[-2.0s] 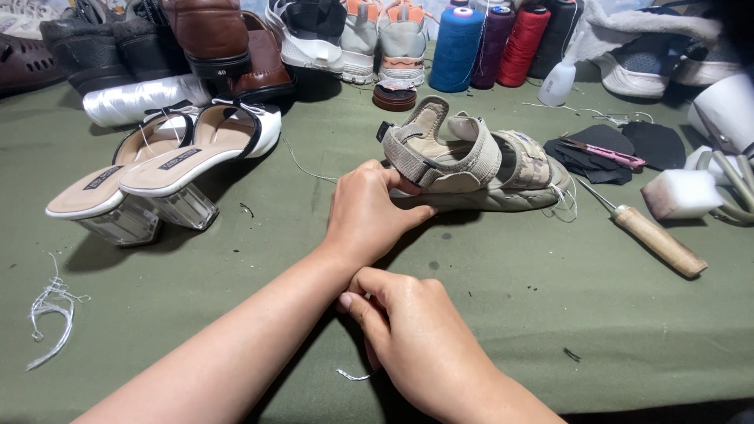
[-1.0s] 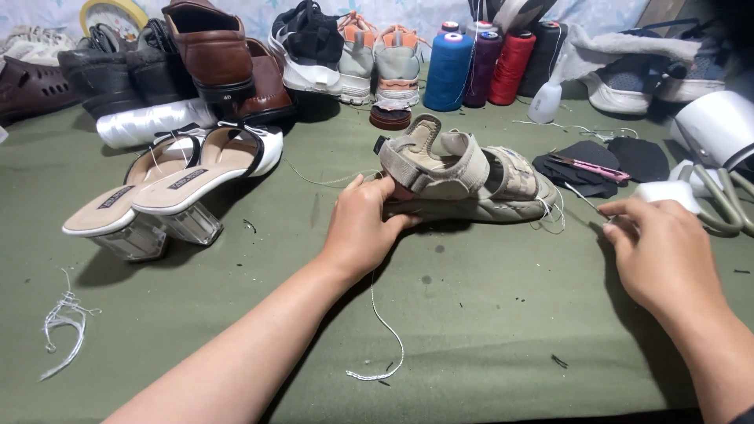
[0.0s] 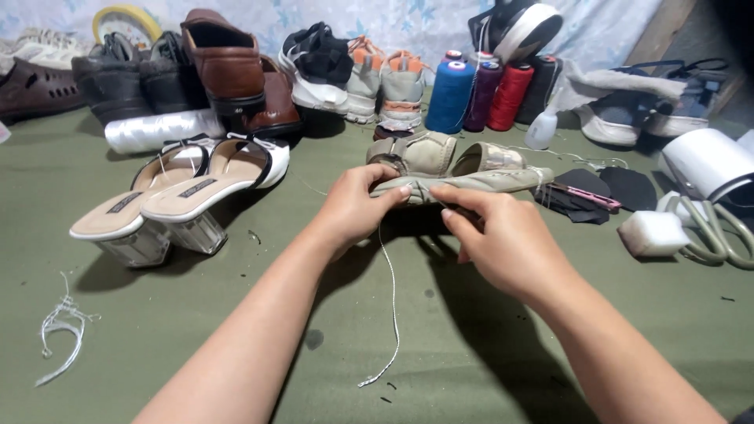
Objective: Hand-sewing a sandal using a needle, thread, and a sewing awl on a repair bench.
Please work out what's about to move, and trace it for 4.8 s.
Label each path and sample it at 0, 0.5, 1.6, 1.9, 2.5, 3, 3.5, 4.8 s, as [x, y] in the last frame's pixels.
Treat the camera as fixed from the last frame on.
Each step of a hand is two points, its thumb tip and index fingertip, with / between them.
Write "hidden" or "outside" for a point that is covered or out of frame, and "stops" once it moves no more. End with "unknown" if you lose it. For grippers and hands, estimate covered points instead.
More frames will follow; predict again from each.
wooden-handled sewing awl: [462, 213] [476, 223] [466, 225] stops
left hand: [409, 194]/[403, 181] [417, 219]/[403, 186] stops

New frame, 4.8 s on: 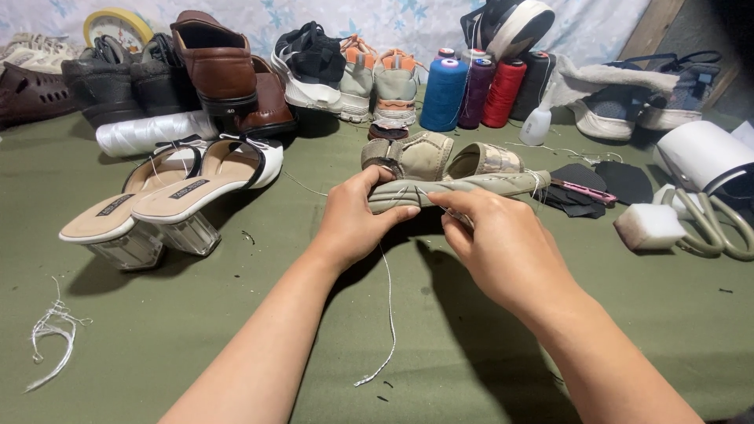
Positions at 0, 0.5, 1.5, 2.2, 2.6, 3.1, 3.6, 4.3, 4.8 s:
beige strap sandal: [448, 173] [449, 174] [449, 173] [451, 174] [449, 171] [437, 167] [431, 171] [432, 187] [425, 176]
wooden-handled sewing awl: [459, 217] [459, 216] [461, 217] [461, 216] [458, 209] [451, 205] [444, 202] [455, 203] [443, 197]
left hand: [414, 213]/[396, 184] [414, 214]/[397, 184] [415, 212]/[398, 184] [415, 212]/[398, 184] [414, 214]/[397, 185] [418, 216]/[400, 188] [418, 218]/[399, 192] [417, 238]/[403, 208] [417, 223]/[401, 194]
right hand: [453, 221]/[434, 202] [452, 219]/[434, 202] [454, 221]/[441, 204] [454, 221]/[442, 201] [453, 213]/[442, 210] [458, 209]/[458, 215] [449, 202]/[441, 204] [453, 210]/[444, 209] [446, 209]/[441, 209]

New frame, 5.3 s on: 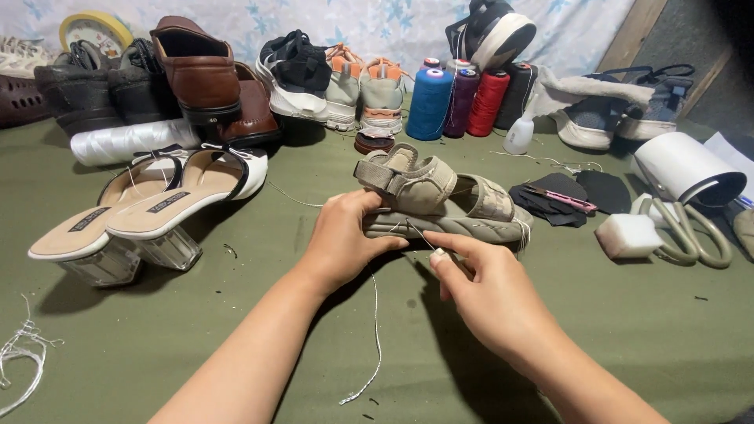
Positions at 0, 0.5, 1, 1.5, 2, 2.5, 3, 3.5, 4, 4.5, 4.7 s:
beige strap sandal: [441, 205] [440, 191] [430, 177] [430, 172] [432, 183] [438, 188] [439, 188] [436, 186] [433, 181] stops
wooden-handled sewing awl: [454, 260] [453, 242] [445, 227] [437, 212] [439, 244] [451, 257] [435, 241] [433, 235] [431, 229] [440, 230] hidden
left hand: [407, 245]/[381, 222] [419, 231]/[393, 216] [407, 219]/[393, 195] [406, 220]/[392, 189] [414, 228]/[396, 205] [419, 229]/[396, 224] [415, 229]/[395, 219] [416, 228]/[391, 221] [413, 228]/[392, 206] stops
right hand: [437, 256]/[420, 236] [451, 246]/[434, 221] [443, 231]/[437, 232] [430, 219]/[421, 213] [428, 251]/[423, 222] [439, 261]/[427, 230] [433, 251]/[424, 222] [432, 262]/[426, 222] [437, 237]/[419, 220] [430, 227]/[420, 212] [435, 236]/[420, 217]

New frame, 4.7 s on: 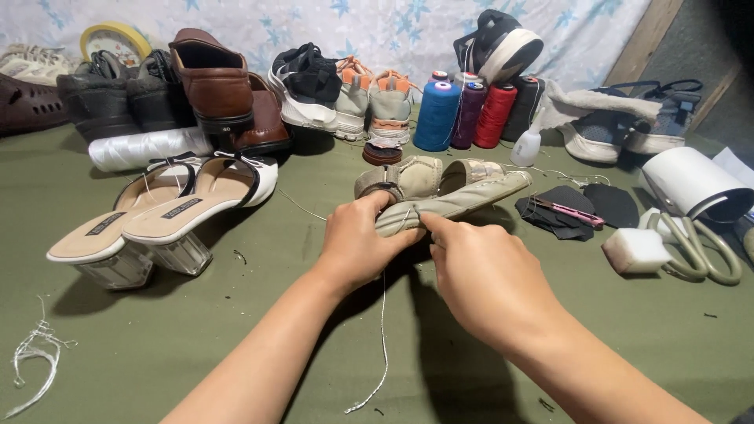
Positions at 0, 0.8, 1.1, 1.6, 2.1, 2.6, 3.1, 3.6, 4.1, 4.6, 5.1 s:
beige strap sandal: [441, 188] [438, 184] [438, 184] [438, 183] [435, 183] [430, 185] [428, 183] [431, 181] [437, 189] [440, 191] [490, 153]
wooden-handled sewing awl: hidden hidden hidden [440, 225] [438, 220] [436, 216] [434, 217] [440, 220] [444, 222] [425, 223] [480, 259]
left hand: [419, 236]/[400, 213] [417, 229]/[396, 207] [415, 228]/[395, 207] [411, 224]/[392, 209] [411, 230]/[394, 206] [412, 230]/[393, 205] [413, 229]/[394, 205] [415, 230]/[399, 205] [415, 236]/[399, 209] [420, 241]/[403, 211] [441, 210]/[441, 196]
right hand: [443, 245]/[428, 226] [444, 234]/[428, 218] [437, 232]/[427, 214] [457, 249]/[426, 204] [441, 226]/[425, 216] [438, 207]/[442, 210] [434, 220]/[433, 210] [440, 237]/[435, 221] [446, 238]/[435, 226] [446, 253]/[438, 238] [473, 266]/[481, 244]

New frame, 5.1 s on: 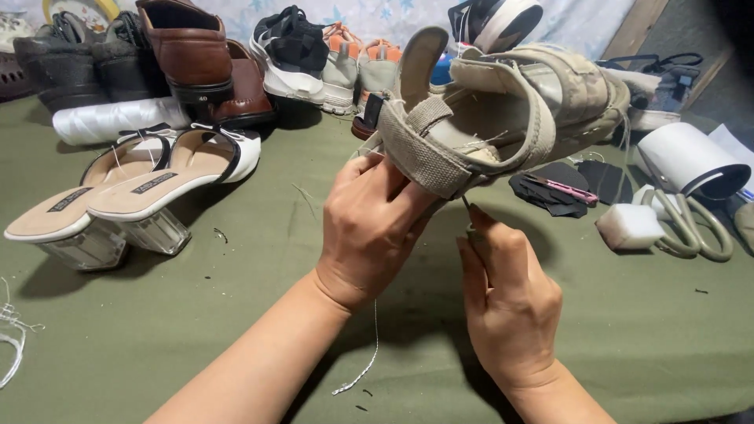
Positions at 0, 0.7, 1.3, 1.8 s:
beige strap sandal: [495, 120] [479, 124] [520, 117] [498, 134]
wooden-handled sewing awl: [478, 237] [490, 232] [492, 246] [491, 247]
left hand: [440, 183]/[440, 168] [429, 198]/[423, 168] [443, 194]/[441, 160] [431, 211]/[427, 167]

